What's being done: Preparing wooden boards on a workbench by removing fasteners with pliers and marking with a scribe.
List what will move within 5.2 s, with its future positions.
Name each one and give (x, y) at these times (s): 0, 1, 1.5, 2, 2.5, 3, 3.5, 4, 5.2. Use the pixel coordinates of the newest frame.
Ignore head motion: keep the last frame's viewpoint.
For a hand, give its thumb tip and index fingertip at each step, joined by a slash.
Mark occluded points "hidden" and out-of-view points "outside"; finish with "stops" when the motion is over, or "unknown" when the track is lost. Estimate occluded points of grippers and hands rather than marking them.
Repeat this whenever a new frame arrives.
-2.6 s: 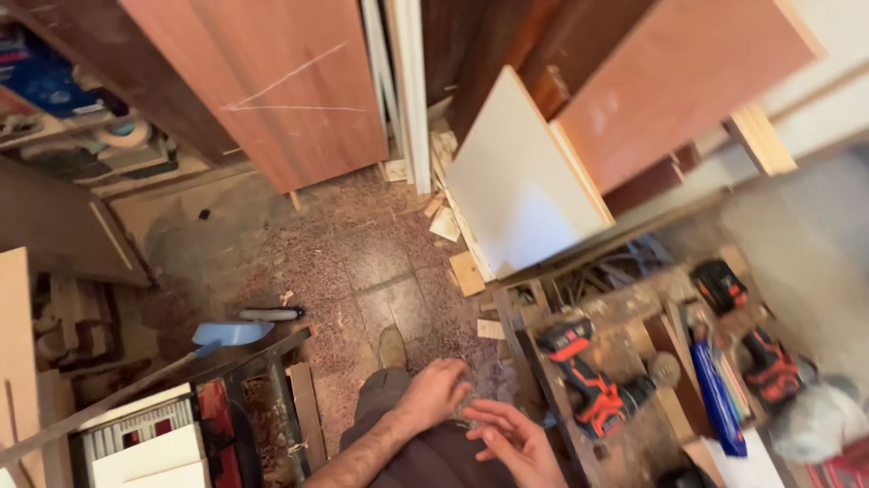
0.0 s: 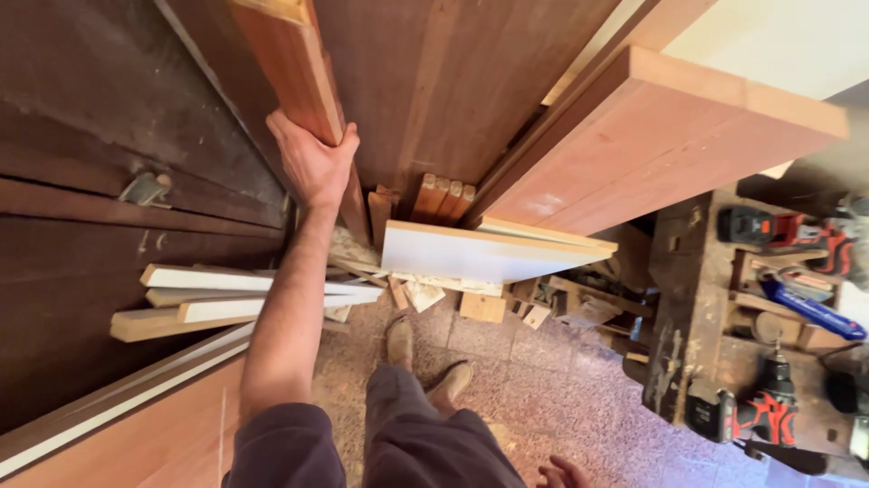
long reddish wooden board: (323, 129) (193, 219) (414, 443) outside outside outside outside outside outside
long wooden board with a pale end: (333, 122) (206, 166) (386, 268) (671, 404) outside outside outside outside outside
left hand: (354, 124)/(298, 115) (171, 145)/outside unknown
right hand: (553, 468)/(552, 459) (466, 396)/(461, 364) (425, 448)/(461, 356) outside outside outside outside outside outside

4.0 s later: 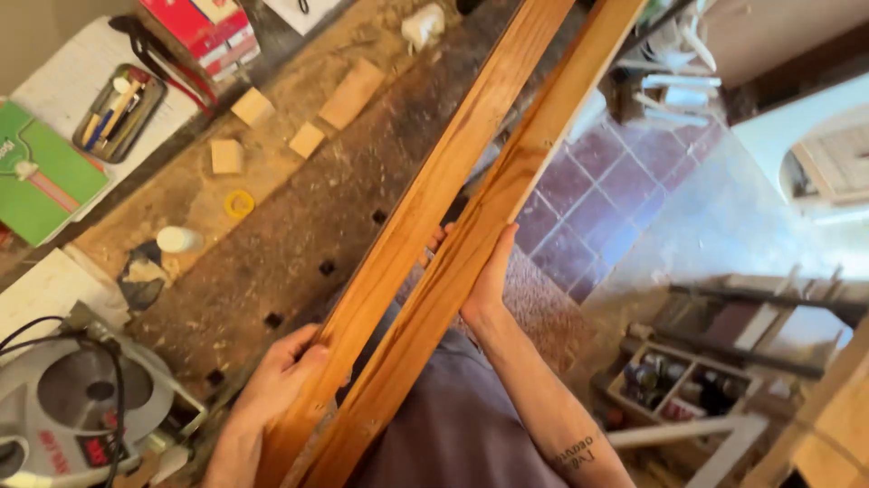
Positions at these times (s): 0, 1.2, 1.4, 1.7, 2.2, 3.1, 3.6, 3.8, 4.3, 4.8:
long reddish wooden board: (401, 244) (386, 121) (392, 106) (375, 129) (352, 123) (377, 109) (375, 101) (359, 116) stops
long wooden board with a pale end: (468, 251) (483, 140) (484, 133) (469, 152) (448, 145) (426, 149) (426, 120) (423, 114) (407, 156) (407, 156)
left hand: (326, 348)/(336, 347) (335, 187)/(334, 195) (338, 169)/(331, 186) (334, 166)/(323, 181) (324, 169)/(302, 172) (420, 175)/(388, 146) (394, 156)/(374, 123) (434, 115)/(402, 108) outside outside
right hand: (519, 227)/(449, 232) (515, 71)/(459, 83) (515, 77)/(460, 88) (502, 90)/(453, 96) (464, 87)/(425, 111) (523, 47)/(520, 42) outside outside outside (425, 83)/(419, 94)

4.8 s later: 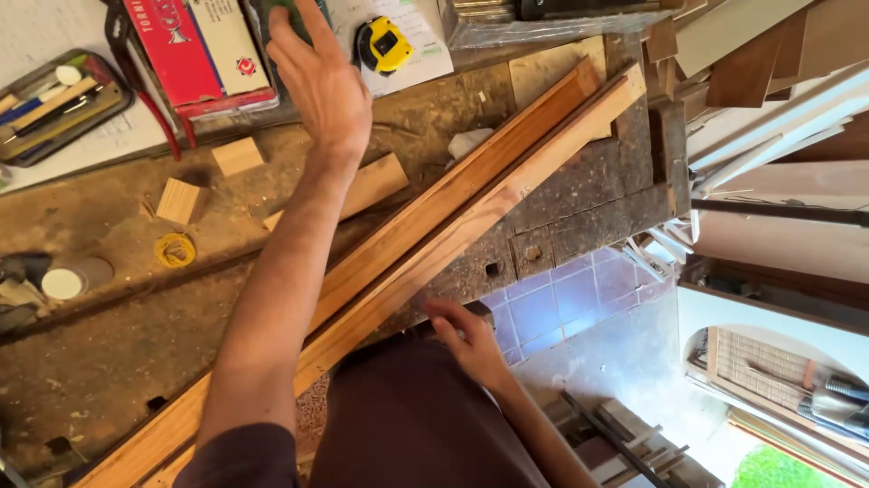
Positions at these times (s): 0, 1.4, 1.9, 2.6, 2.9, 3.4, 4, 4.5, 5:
long reddish wooden board: (356, 274) (353, 267) (353, 271) (359, 280) (374, 286) (389, 257) (384, 248) (394, 237) (394, 237)
long wooden board with a pale end: (394, 287) (448, 267) (460, 292) (465, 293) (475, 290) (483, 283) (483, 283) (487, 277) (470, 283)
green brush with yellow bristles: (288, 20) hidden hidden hidden hidden (331, 117) (331, 117) hidden hidden
left hand: (328, 71)/outside (320, 377)/(240, 336) (324, 337)/(310, 295) (334, 344)/(317, 304) (343, 349)/(326, 306) (369, 303)/(364, 258) (379, 292)/(362, 248) (413, 357)/(400, 314) (387, 351)/(387, 331)
right hand: (437, 320)/(426, 307) (491, 258)/(472, 237) (524, 267)/(519, 249) (534, 267)/(536, 241) (544, 278)/(557, 240) (577, 289)/(588, 270) (601, 279)/(609, 272) (582, 241)/(599, 226) (578, 235)/(592, 232)

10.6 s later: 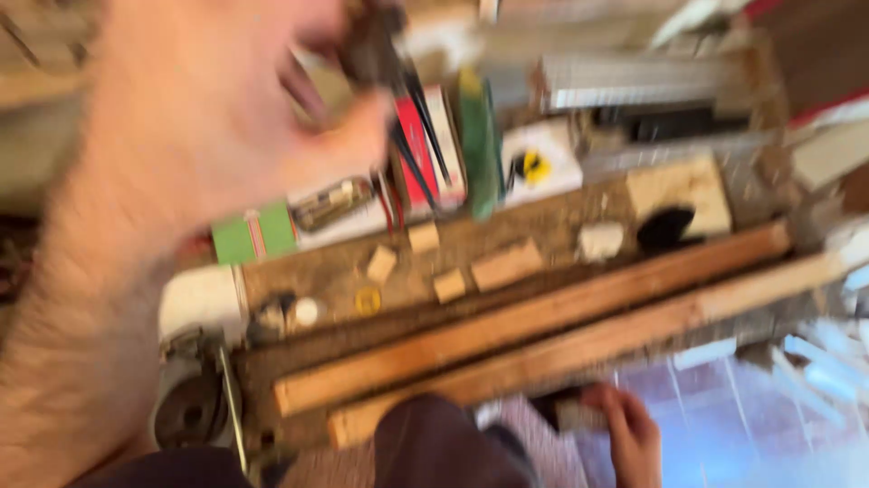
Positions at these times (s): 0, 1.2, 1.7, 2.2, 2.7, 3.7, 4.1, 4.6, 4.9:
long wooden board with a pale end: (591, 347) (561, 352) (516, 359) (558, 350) (571, 359) (538, 363) stops
black pincer pliers: hidden outside outside outside outside (502, 421) (505, 393) (500, 381) (502, 375)
right hand: (604, 396)/(595, 389) (536, 390)/(514, 351) (532, 378)/(524, 367) (538, 386)/(536, 364) (540, 402)/(536, 365) (500, 399)/(499, 411) (505, 376)/(508, 389) (503, 364)/(511, 374) (506, 363)/(510, 375)

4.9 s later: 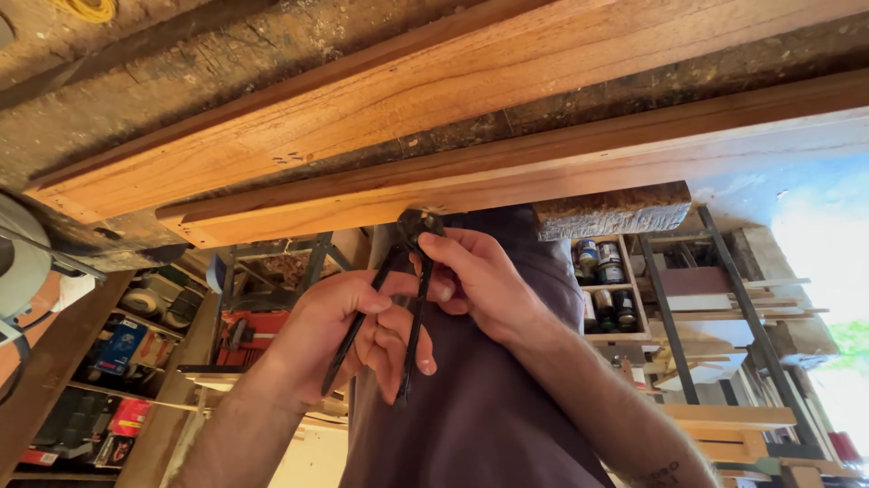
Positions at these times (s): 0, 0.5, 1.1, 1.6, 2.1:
long wooden board with a pale end: (523, 171) (523, 171) (528, 166) (530, 170) (550, 162)
black pincer pliers: (398, 285) (391, 275) (407, 271) (419, 302) (348, 280)
left hand: (385, 308)/(425, 317) (386, 301)/(404, 290) (405, 275)/(441, 275) (420, 294)/(440, 304) (350, 300)/(336, 272)
right hand: (421, 237)/(423, 268) (478, 239)/(474, 239) (566, 155)/(541, 197) (562, 153)/(538, 198) (571, 163)/(547, 207)

